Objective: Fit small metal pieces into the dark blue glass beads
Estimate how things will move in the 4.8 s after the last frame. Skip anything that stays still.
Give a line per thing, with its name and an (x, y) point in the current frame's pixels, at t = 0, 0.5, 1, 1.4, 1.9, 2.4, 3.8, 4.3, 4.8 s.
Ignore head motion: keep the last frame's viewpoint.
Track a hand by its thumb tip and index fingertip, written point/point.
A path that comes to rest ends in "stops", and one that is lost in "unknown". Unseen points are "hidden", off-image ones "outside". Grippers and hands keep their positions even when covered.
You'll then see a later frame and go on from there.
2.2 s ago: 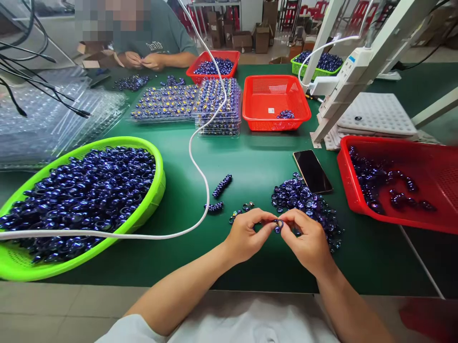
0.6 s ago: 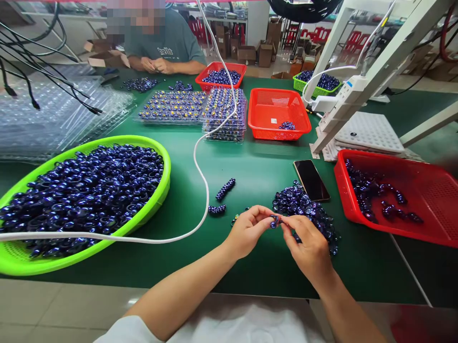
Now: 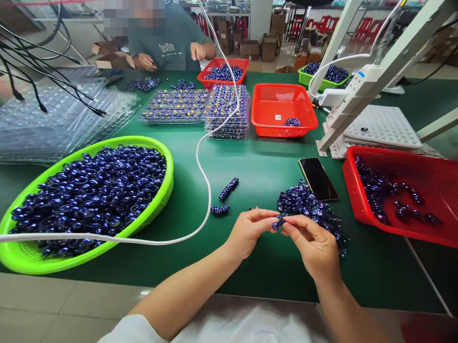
dark blue bead: (278, 224) (286, 225) (287, 235) (287, 225) (281, 233) (280, 232) hidden hidden hidden
dark blue bead cap: (281, 220) (286, 221) (287, 231) (288, 222) (286, 229) (281, 231) hidden hidden hidden
dark blue bead shell: hidden hidden hidden hidden hidden hidden (254, 224) (269, 219) (285, 229)
small metal piece with blue tip: hidden hidden hidden hidden hidden hidden hidden (278, 227) (286, 236)
left hand: (279, 221)/(279, 215) (282, 226)/(285, 220) (284, 232)/(289, 230) (285, 232)/(285, 218) (282, 225)/(281, 229) (291, 247)/(290, 223) (251, 227)/(259, 217) (266, 225)/(271, 218) (286, 230)/(284, 221)
right hand: (286, 227)/(284, 221) (288, 226)/(287, 221) (286, 232)/(282, 226) (291, 227)/(287, 221) (285, 233)/(281, 222) (284, 236)/(277, 230) (270, 225)/(263, 220) (285, 227)/(284, 224) (296, 240)/(294, 235)

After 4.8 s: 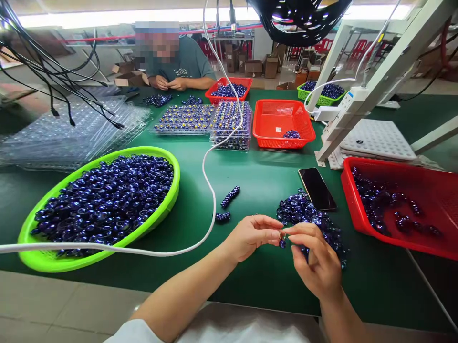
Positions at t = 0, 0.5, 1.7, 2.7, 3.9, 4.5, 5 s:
left hand: (282, 236)/(282, 227) (279, 233)/(275, 220) (267, 231)/(268, 221) (229, 212)/(233, 213) (282, 240)/(282, 229) (283, 242)/(285, 232) (282, 241)/(286, 233)
right hand: (293, 246)/(290, 240) (284, 237)/(281, 234) (285, 238)/(284, 239) (282, 242)/(282, 247) (294, 232)/(291, 233) (284, 234)/(285, 239) (282, 234)/(285, 240)

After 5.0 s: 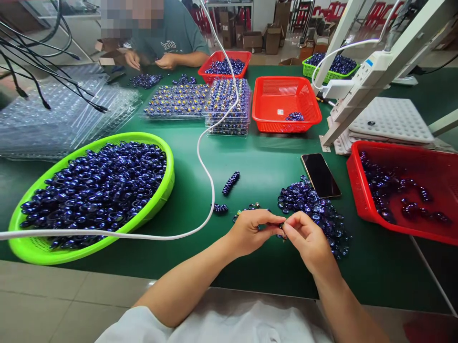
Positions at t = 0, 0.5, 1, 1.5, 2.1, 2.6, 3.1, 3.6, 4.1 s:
small metal piece with blue tip: (283, 232) (280, 223) (272, 228) (278, 224) (281, 222) (282, 224) (275, 231) (272, 234) (278, 230)
dark blue bead: (281, 227) (273, 225) (271, 225) (277, 226) (280, 226) (282, 226) (275, 227) (273, 230) (277, 227)
left hand: (283, 231)/(288, 223) (280, 220)/(280, 215) (273, 222)/(275, 219) (279, 223)/(284, 216) (281, 224)/(284, 218) (281, 226)/(286, 219) (279, 222)/(281, 221) (278, 222)/(279, 220) (279, 220)/(281, 215)
right hand: (284, 223)/(286, 230) (287, 225)/(286, 219) (280, 233)/(275, 227) (284, 224)/(281, 226) (284, 222)/(283, 225) (283, 222)/(287, 226) (284, 231)/(276, 224) (282, 236)/(276, 234) (288, 230)/(283, 228)

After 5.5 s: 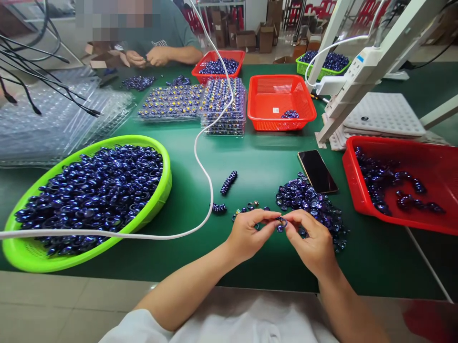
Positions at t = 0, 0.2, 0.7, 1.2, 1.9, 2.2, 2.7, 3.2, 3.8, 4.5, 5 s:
dark blue bead: (281, 225) (281, 225) (282, 227) (282, 228) (265, 210) (267, 210) (275, 219) (272, 215) (274, 220) (278, 222) (283, 221)
dark blue bead cap: hidden hidden hidden hidden hidden (286, 208) (279, 211) (275, 213) (276, 217) (278, 219) (282, 218)
left hand: (279, 223)/(282, 217) (278, 223)/(282, 219) (280, 225)/(285, 224) (281, 226)/(285, 224) (268, 207)/(266, 204) (270, 209)/(268, 205) (278, 219)/(276, 214) (274, 213)/(273, 208) (278, 217)/(276, 212) (275, 218)/(278, 212) (281, 224)/(282, 217)
right hand: (286, 223)/(283, 223) (286, 223)/(282, 223) (286, 224)/(282, 226) (287, 225)/(283, 227) (282, 205)/(280, 206) (289, 216)/(284, 217) (285, 216)/(280, 210) (284, 224)/(280, 220) (283, 223)/(279, 218) (283, 223)/(280, 218) (284, 222)/(279, 213)

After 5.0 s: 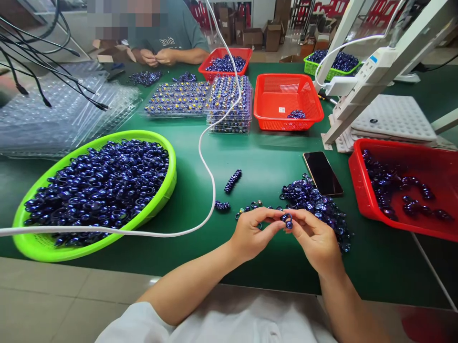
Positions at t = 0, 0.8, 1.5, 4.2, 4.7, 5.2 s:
left hand: (286, 225)/(288, 217) (282, 224)/(288, 221) (284, 221)/(281, 223) (100, 184)/(103, 179) (250, 235)/(254, 215) (255, 232)/(257, 214)

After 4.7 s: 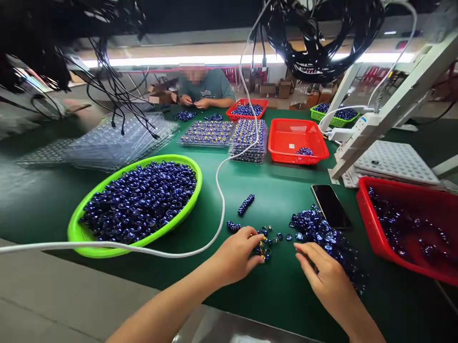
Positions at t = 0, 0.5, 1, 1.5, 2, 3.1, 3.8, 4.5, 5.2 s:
dark blue bead shell: hidden hidden (302, 244) (296, 264) (294, 267) (284, 270) (258, 246) (240, 229) hidden
small metal piece: hidden hidden (298, 248) (295, 265) (293, 268) (284, 273) (288, 266) (291, 263) (299, 256)
left hand: (260, 259)/(265, 238) (265, 257)/(268, 238) (305, 256)/(302, 248) (297, 273)/(293, 265) (297, 279)/(290, 271) (293, 293)/(287, 287) (242, 229)/(244, 230) (241, 224)/(242, 224) (296, 239)/(290, 236)
right hand: (301, 254)/(293, 246) (279, 243)/(275, 246) (306, 251)/(305, 246) (298, 271)/(292, 258) (298, 274)/(289, 264) (293, 281)/(284, 279) (295, 267)/(293, 269) (296, 263)/(295, 266) (304, 260)/(303, 259)

